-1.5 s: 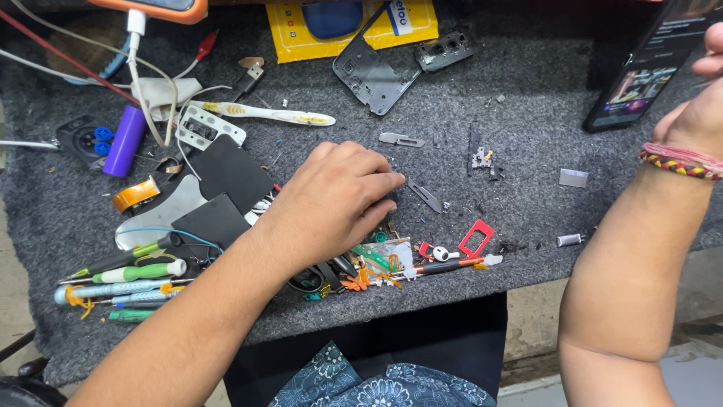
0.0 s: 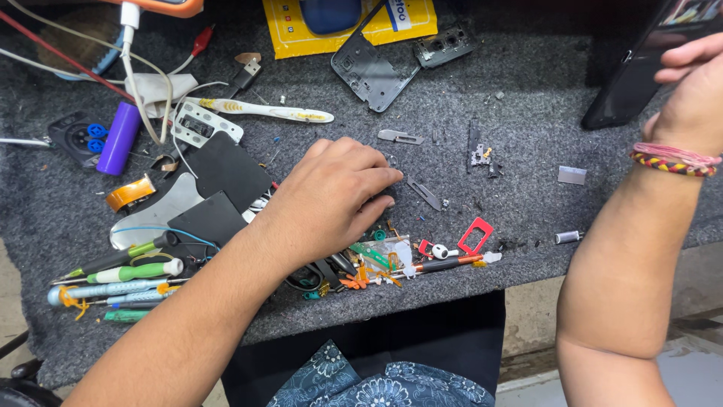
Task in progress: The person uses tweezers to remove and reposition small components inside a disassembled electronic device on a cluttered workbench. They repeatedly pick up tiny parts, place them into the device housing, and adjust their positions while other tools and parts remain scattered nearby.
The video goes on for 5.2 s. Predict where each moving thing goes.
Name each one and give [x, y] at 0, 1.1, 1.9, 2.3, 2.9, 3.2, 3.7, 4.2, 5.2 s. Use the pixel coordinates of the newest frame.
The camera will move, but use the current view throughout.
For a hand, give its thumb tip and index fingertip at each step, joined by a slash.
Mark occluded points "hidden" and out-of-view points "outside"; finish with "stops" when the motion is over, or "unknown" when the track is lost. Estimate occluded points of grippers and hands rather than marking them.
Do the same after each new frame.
metal tweezers: hidden [459, 126] [455, 149] [452, 117] [458, 108] [457, 109] [455, 111] [452, 112] [447, 150]
small black device housing with round speaker: hidden [372, 174] [371, 171] [375, 171] [374, 160] stops
left hand: [388, 205]/[397, 180] [377, 191]/[379, 153] [376, 191]/[376, 151] [378, 192]/[379, 154] [365, 173]/[373, 152] [365, 174]/[375, 142] [367, 180]/[373, 137] [367, 182]/[372, 140] [368, 188]/[364, 145]
right hand: outside/[682, 65] [420, 154]/[428, 140] [413, 165]/[421, 159] [413, 147]/[421, 128] [417, 138]/[422, 117] [417, 139]/[418, 119] [416, 138]/[417, 119] [414, 140]/[415, 123] [407, 171]/[412, 161]

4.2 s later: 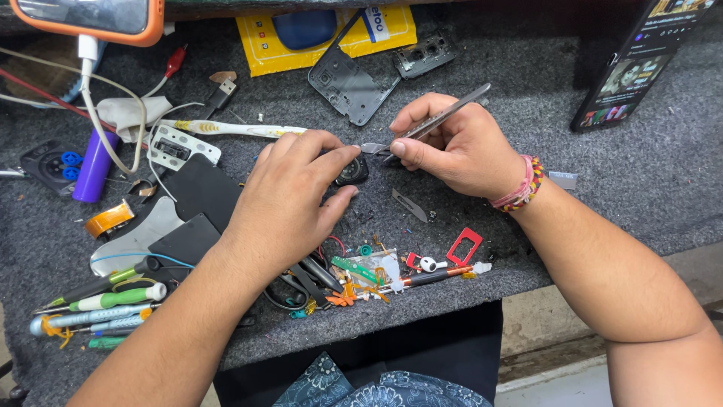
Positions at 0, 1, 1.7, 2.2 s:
metal tweezers: [435, 120] [432, 159] [436, 161] [442, 158]
right hand: [398, 150]/[399, 132] [392, 181]/[397, 171] [397, 178]/[401, 172] [399, 172]/[408, 164]

